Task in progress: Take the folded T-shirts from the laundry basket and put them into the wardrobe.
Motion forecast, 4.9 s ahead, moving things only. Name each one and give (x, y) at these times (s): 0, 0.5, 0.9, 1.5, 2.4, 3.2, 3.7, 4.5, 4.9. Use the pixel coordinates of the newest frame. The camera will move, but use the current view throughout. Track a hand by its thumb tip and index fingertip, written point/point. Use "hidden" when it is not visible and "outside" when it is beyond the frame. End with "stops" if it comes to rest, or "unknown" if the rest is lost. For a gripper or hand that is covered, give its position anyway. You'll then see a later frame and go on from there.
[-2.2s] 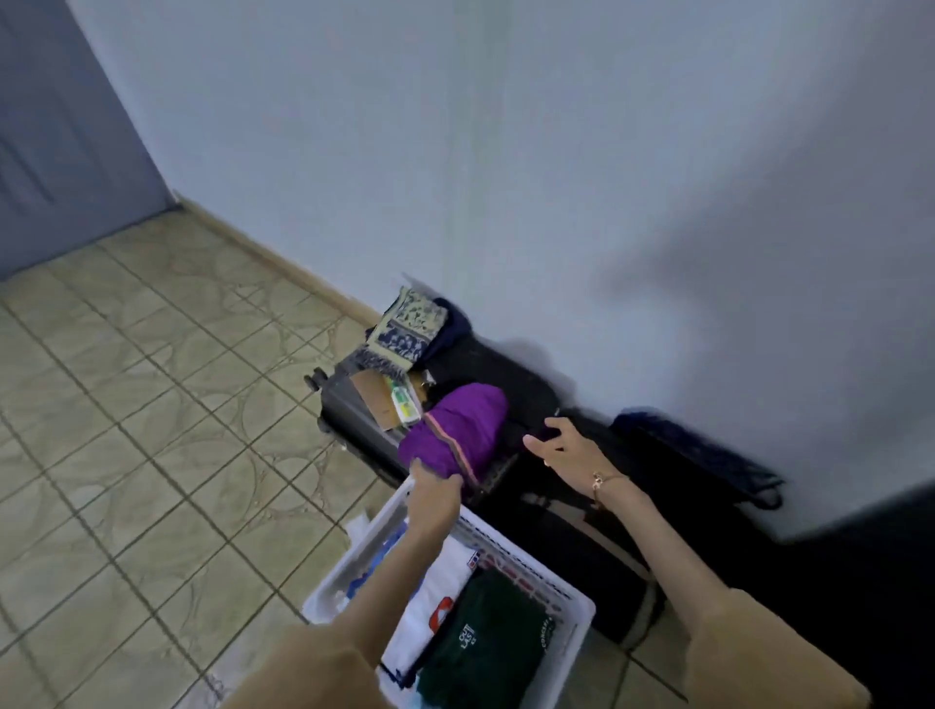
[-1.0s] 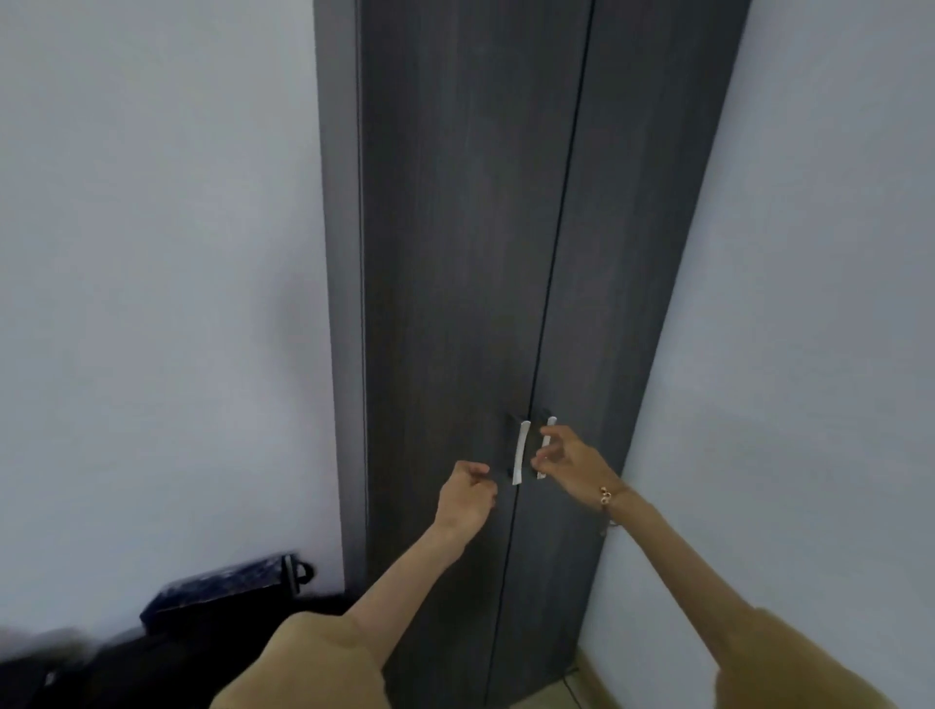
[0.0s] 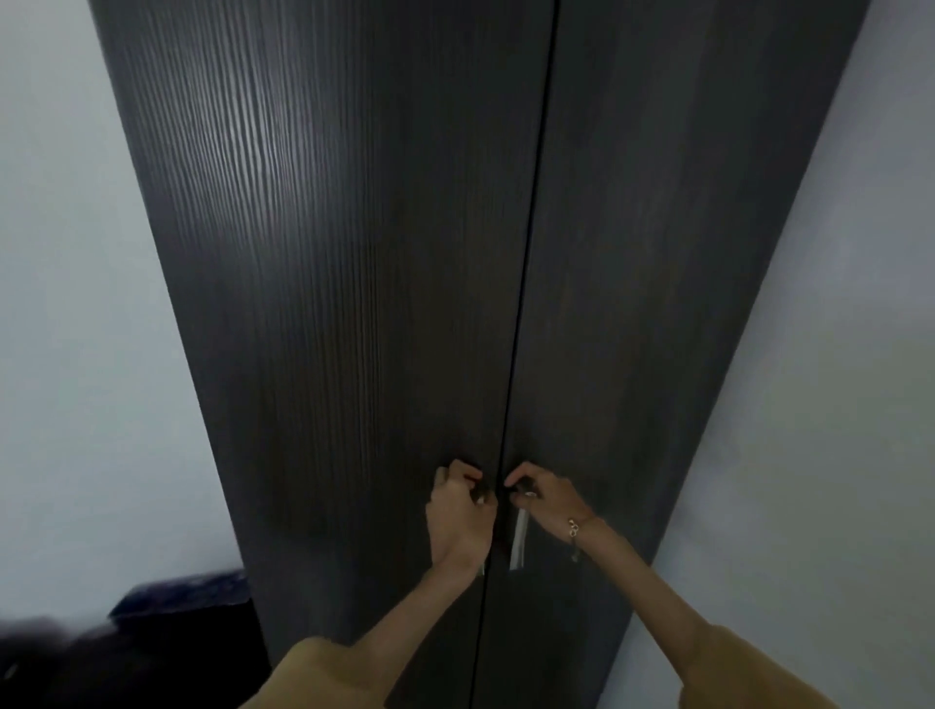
dark wooden wardrobe door: (643, 322) (633, 340) (640, 351) (712, 406) (799, 379) (851, 412) stops
dark wooden wardrobe door: (358, 322) (345, 358) (347, 358) (339, 354) (339, 354) (339, 354) (368, 336) (378, 353) (370, 409)
left hand: (481, 488)/(477, 473) (486, 501)/(480, 483) (491, 543)/(488, 487) (681, 603)/(695, 584) (854, 669)/(846, 627) (550, 566)/(577, 556) (459, 517)/(454, 488) (486, 557)/(484, 545) (458, 644)/(446, 665)
right hand: (517, 493)/(510, 484) (520, 489)/(507, 489) (551, 522)/(532, 522) (732, 646)/(722, 628) outside (661, 628)/(668, 627) (485, 475)/(516, 421) (483, 477)/(502, 459) (483, 575)/(508, 567)

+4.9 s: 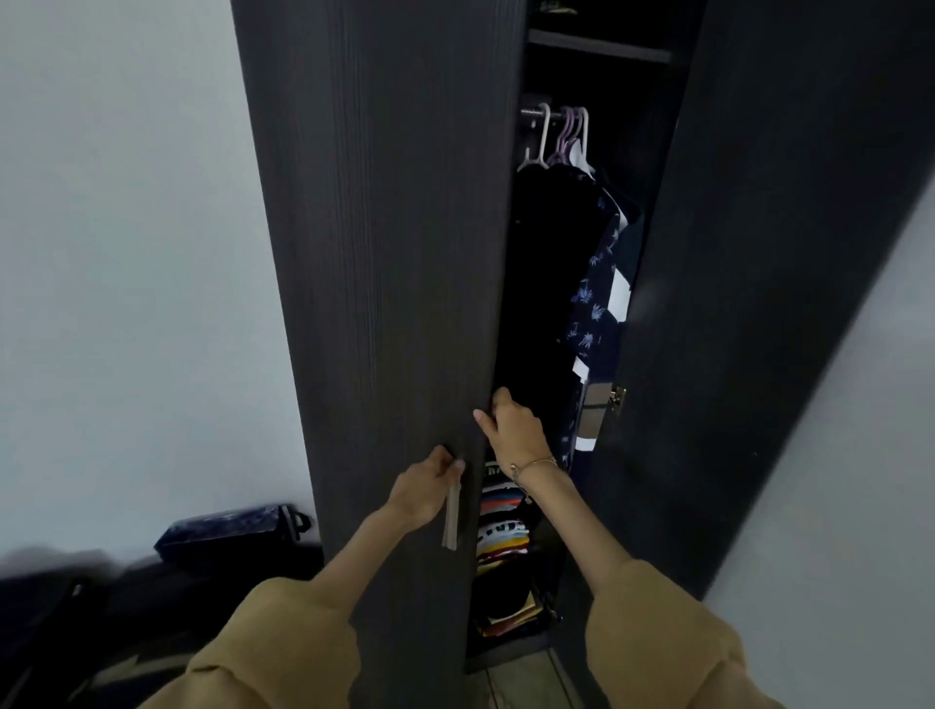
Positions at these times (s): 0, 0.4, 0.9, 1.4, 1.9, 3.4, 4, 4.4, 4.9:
dark wooden wardrobe door: (394, 322) (348, 349) (278, 359) (254, 434) stops
left hand: (461, 456)/(453, 474) (367, 523)/(373, 538) (255, 551)/(248, 577) (170, 641)/(209, 602) outside outside outside outside outside
right hand: (475, 407)/(491, 409) (371, 475)/(401, 437) (232, 513)/(285, 474) (184, 583)/(232, 580) outside outside outside outside outside

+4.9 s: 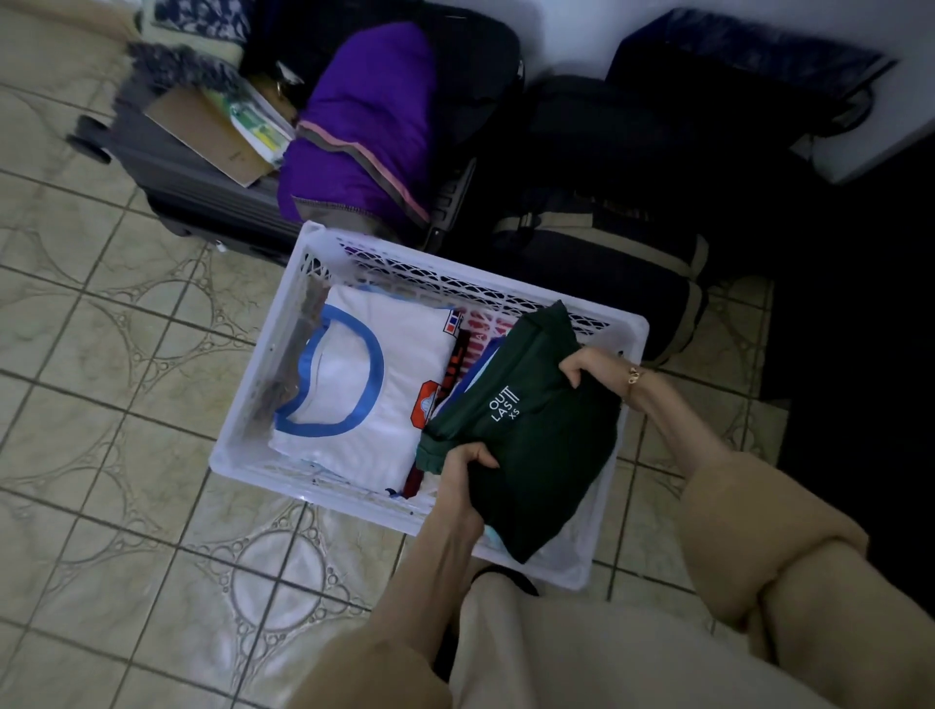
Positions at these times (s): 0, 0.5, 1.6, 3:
folded T-shirt stack, dark green on top: (529, 433) (556, 467) hidden hidden
left hand: (500, 468)/(508, 449) (534, 531)/(535, 499) unknown
right hand: (574, 387)/(585, 370) (624, 427)/(611, 418) unknown

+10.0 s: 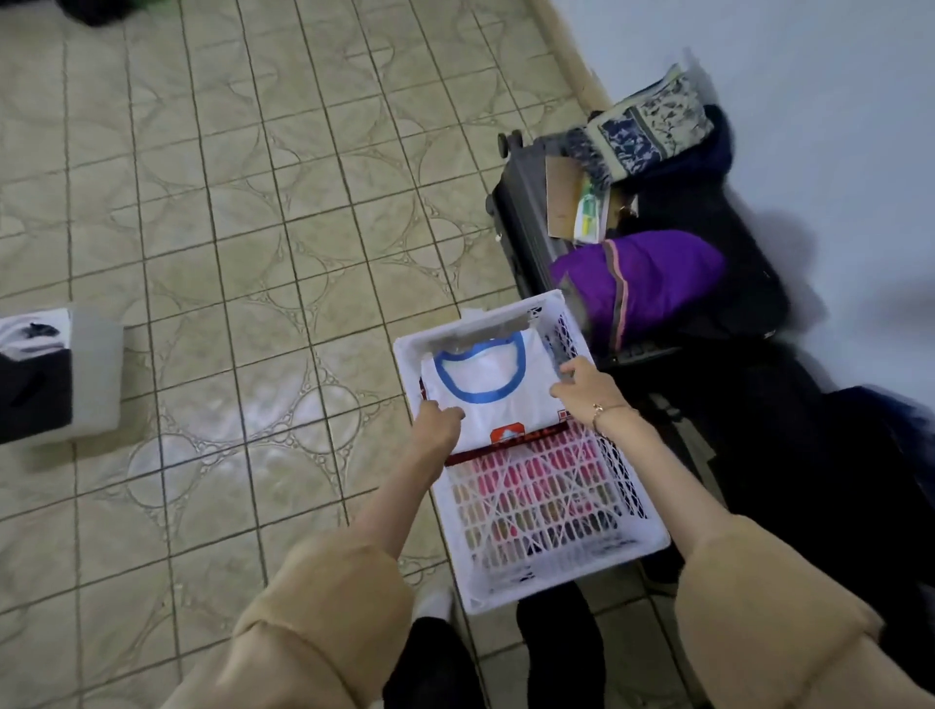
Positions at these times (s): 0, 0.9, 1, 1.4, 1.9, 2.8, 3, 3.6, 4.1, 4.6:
folded T-shirt stack, white with blue collar on top: (492, 392) (499, 396) (501, 397) (505, 402) (512, 405) (575, 305) (673, 229) hidden hidden hidden
left hand: (457, 412)/(437, 409) (470, 394)/(440, 413) (471, 394)/(442, 411) (473, 396)/(443, 413) (476, 381)/(477, 402) (500, 207)/(524, 268) (580, 14)/(588, 171) unknown
right hand: (550, 387)/(560, 366) (526, 378)/(542, 382) (528, 379)/(541, 384) (531, 391)/(537, 391) (533, 379)/(533, 391) (685, 251)/(651, 300) outside/(808, 229) unknown

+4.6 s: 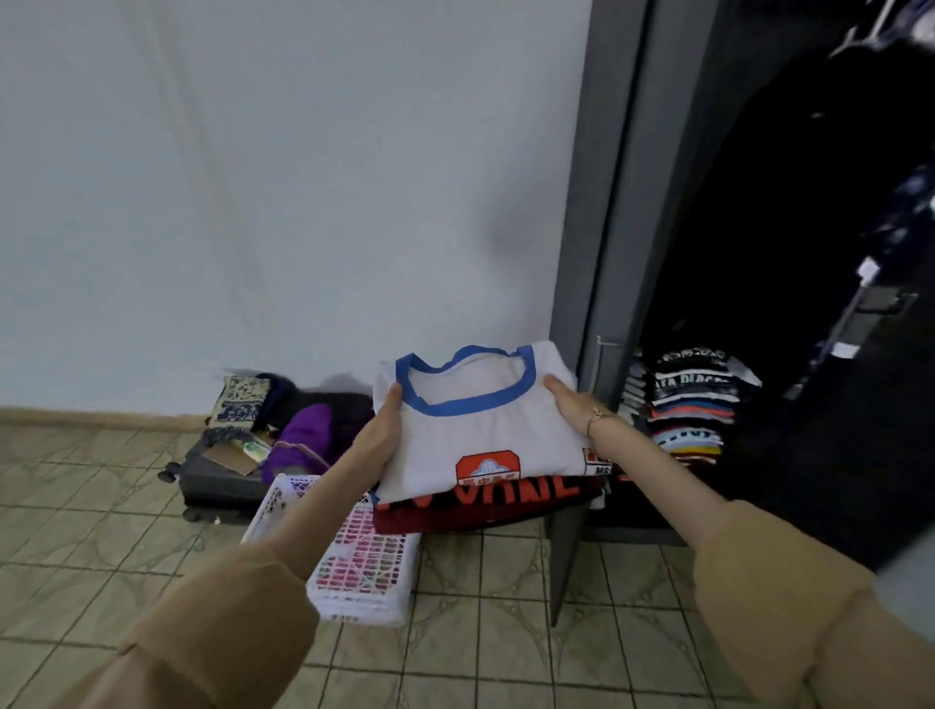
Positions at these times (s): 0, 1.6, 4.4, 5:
folded T-shirt stack, white with blue collar on top: (486, 436) (778, 383) hidden (602, 322)
left hand: (400, 379)/(416, 413) (740, 323)/(736, 352) unknown
right hand: (546, 373)/(562, 400) (871, 338)/(868, 368) unknown

